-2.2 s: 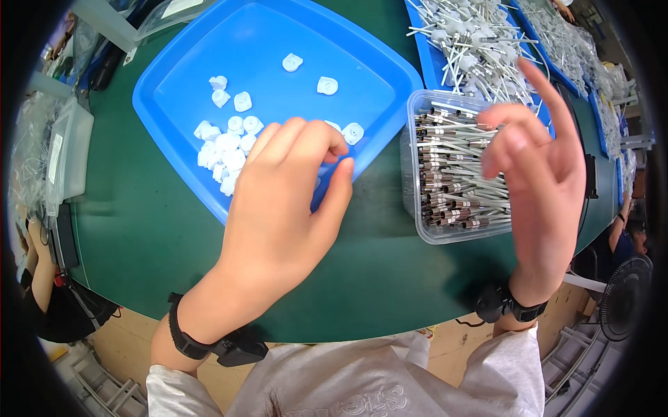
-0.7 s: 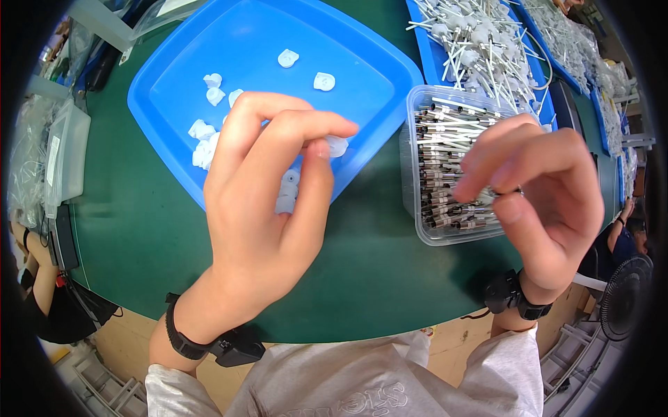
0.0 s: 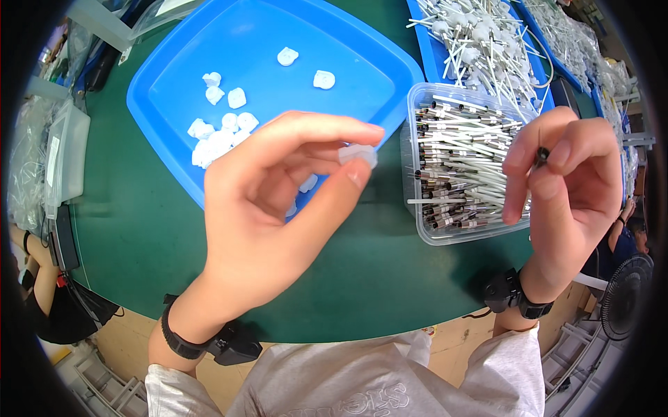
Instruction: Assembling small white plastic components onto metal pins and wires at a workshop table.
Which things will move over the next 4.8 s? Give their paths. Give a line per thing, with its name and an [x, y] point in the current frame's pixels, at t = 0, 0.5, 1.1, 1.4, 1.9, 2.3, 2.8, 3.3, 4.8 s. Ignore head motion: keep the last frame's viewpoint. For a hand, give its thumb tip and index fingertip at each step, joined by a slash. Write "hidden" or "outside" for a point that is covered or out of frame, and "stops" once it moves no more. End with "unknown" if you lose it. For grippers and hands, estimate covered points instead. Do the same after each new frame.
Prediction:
small white plastic cap: [358, 155] [412, 205] [358, 212] [393, 213] [422, 232] [419, 244] [418, 248] [416, 252] [415, 254]
metal pin with white wire: [542, 157] [568, 219] [559, 218] [564, 239] [531, 276] [523, 291] [497, 288] [483, 286] [464, 284]
left hand: [351, 171]/[364, 130] [386, 217]/[416, 158] [380, 243]/[380, 172] [364, 233]/[414, 175] [388, 251]/[425, 185] [396, 283]/[394, 210] [399, 287]/[401, 209] [400, 301]/[395, 223] [403, 295]/[385, 235]
right hand: [555, 163]/[557, 147] [520, 279]/[531, 210] [499, 258]/[529, 209] [489, 263]/[522, 251] [463, 291]/[508, 282] [463, 286]/[497, 283] [450, 288]/[485, 288] [454, 315]/[476, 292] [457, 298]/[474, 289]

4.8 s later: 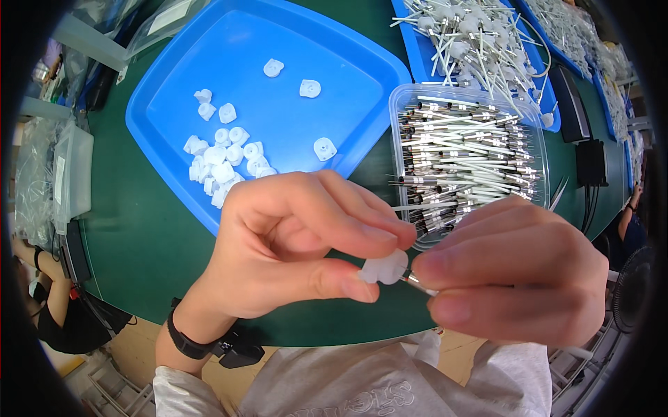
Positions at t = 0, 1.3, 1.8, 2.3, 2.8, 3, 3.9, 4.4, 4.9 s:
small white plastic cap: [384, 267] [384, 255] [407, 259] [427, 273] [420, 274] [418, 282] [378, 272] [360, 183] hidden
metal pin with white wire: [444, 295] [488, 258] [469, 200] [475, 205] [473, 209] [473, 212] [452, 211] [493, 158] hidden
left hand: [380, 306]/[352, 249] [392, 286]/[370, 216] [364, 269]/[391, 227] [388, 286]/[402, 244] [389, 290]/[408, 252] [387, 296]/[404, 256] [371, 267]/[371, 247] [335, 196]/[321, 164] [277, 169]/[285, 145]
right hand: [440, 307]/[451, 302] [426, 275]/[442, 252] [463, 223]/[449, 213] [471, 231]/[459, 225] [451, 244]/[442, 222] [450, 248]/[443, 228] [425, 259]/[414, 242] [464, 205]/[436, 162] [468, 197]/[463, 163]

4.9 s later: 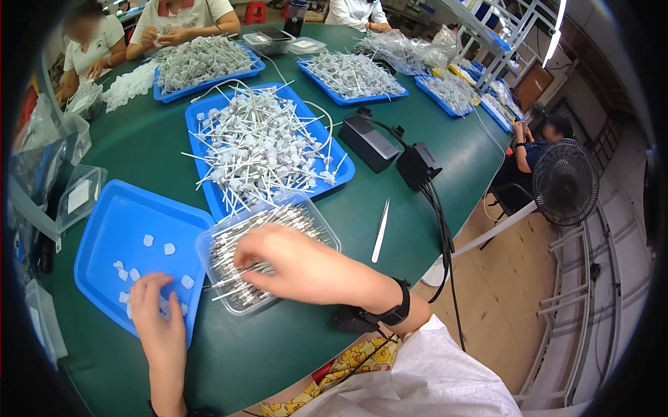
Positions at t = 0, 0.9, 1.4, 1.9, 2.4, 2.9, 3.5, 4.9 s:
small white plastic cap: hidden hidden hidden [170, 285] [178, 290] [190, 301] [197, 302] [196, 313]
metal pin with white wire: hidden hidden hidden [211, 236] [235, 268] [240, 249] [232, 284] [249, 318]
left hand: [168, 299]/[166, 285] [154, 302]/[158, 288] [150, 292]/[150, 283] [179, 292]/[161, 272] [183, 306]/[168, 272] [194, 315]/[181, 281] [196, 317]/[184, 280] [191, 325]/[197, 299]
right hand: [254, 276]/[244, 259] [258, 279]/[253, 275] [239, 266]/[237, 256] [241, 254]/[224, 227] [235, 270]/[217, 263] [238, 261]/[221, 253] [233, 297]/[210, 284] [240, 326]/[212, 313]

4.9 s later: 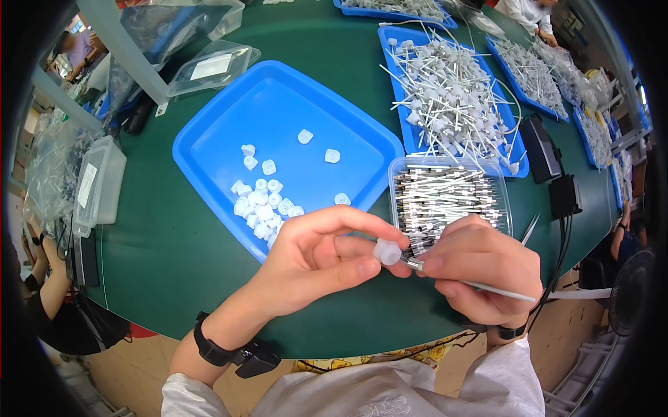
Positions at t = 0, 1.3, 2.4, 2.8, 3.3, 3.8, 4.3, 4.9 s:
small white plastic cap: [387, 251] [386, 268] [384, 269] [387, 269] [386, 269] [391, 276] [392, 277] [388, 266]
metal pin with white wire: [468, 281] [458, 302] [433, 300] [458, 304] [460, 303] [459, 303] [462, 295] [455, 282]
left hand: [377, 266]/[391, 233] [382, 290]/[378, 249] [372, 285]/[387, 252] [372, 286]/[390, 251] [373, 288]/[387, 254] [386, 304]/[387, 265] [394, 305]/[396, 256] [384, 286]/[389, 246]
right hand: [431, 283]/[434, 262] [420, 290]/[428, 278] [419, 292]/[428, 286] [423, 296]/[430, 280] [425, 297]/[430, 276] [420, 297]/[419, 279] [423, 293]/[420, 278] [425, 271]/[413, 267]

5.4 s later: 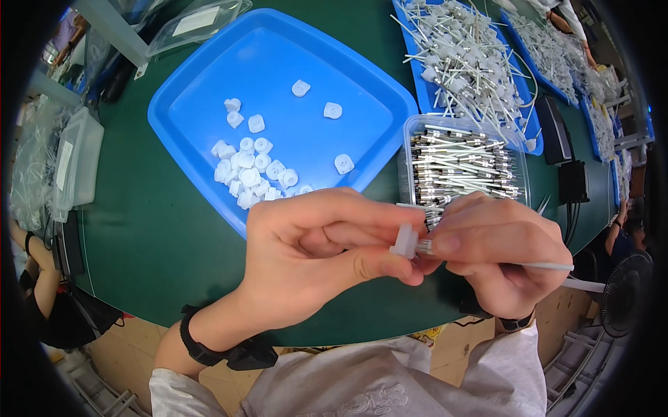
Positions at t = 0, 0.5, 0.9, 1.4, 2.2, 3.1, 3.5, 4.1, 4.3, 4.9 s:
small white plastic cap: [406, 242] [399, 225] [410, 239] [430, 257] [417, 252] hidden hidden hidden hidden hidden
metal pin with white wire: [494, 260] [482, 229] [454, 192] [450, 203] [452, 200] [534, 121] hidden hidden hidden hidden
small white plastic cap: hidden hidden hidden hidden hidden hidden hidden [385, 205] [418, 277] [437, 303]
metal pin with white wire: hidden hidden hidden hidden hidden hidden hidden [561, 261] [527, 325] [511, 349]
left hand: [402, 265]/[405, 214] [393, 243]/[399, 196] [380, 230]/[406, 216] [391, 286]/[407, 248] [387, 256]/[403, 244] [269, 160]/[271, 141] [258, 159]/[259, 144] [364, 201]/[374, 179] [394, 276]/[417, 250] [416, 322]/[432, 276]
right hand: [452, 250]/[454, 242] [445, 228]/[441, 218] [458, 197]/[425, 208] [457, 198]/[423, 223] [458, 202]/[424, 218] [538, 136]/[522, 93] [526, 169]/[522, 150] [535, 274]/[550, 244] [473, 339]/[514, 313] [466, 353]/[506, 336]

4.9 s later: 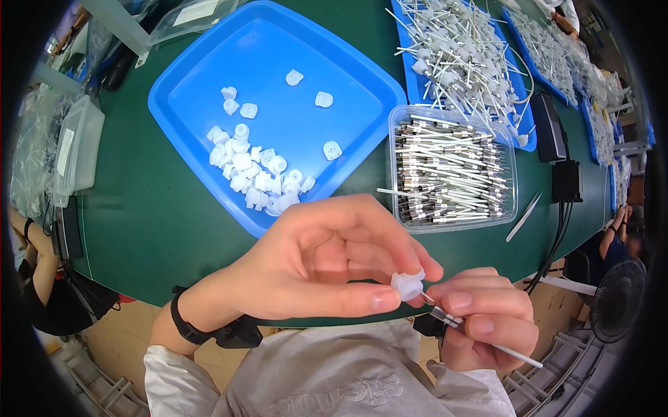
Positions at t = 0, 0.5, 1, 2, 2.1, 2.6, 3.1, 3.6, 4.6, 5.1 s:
small white plastic cap: [408, 285] [412, 286] [404, 279] [411, 299] [410, 300] [407, 296] [422, 289] [410, 290] [396, 295] hidden
metal pin with white wire: [482, 338] [451, 338] [452, 345] [462, 342] [462, 341] [465, 331] [471, 265] [439, 255] [448, 272] hidden
left hand: [388, 302]/[403, 258] [389, 309]/[403, 255] [388, 301]/[400, 252] [390, 321]/[394, 288] [390, 320]/[395, 288] [394, 313]/[403, 285] [388, 327]/[407, 265] [381, 296]/[390, 270] [383, 294]/[390, 282] [311, 163]/[316, 142]
right hand: [437, 338]/[477, 324] [431, 329]/[460, 348] [423, 321]/[453, 339] [425, 319]/[458, 332] [425, 317]/[457, 330] [424, 320]/[449, 321] [450, 286]/[462, 253] [441, 270]/[426, 250] [425, 289]/[427, 262] [541, 167]/[550, 134]

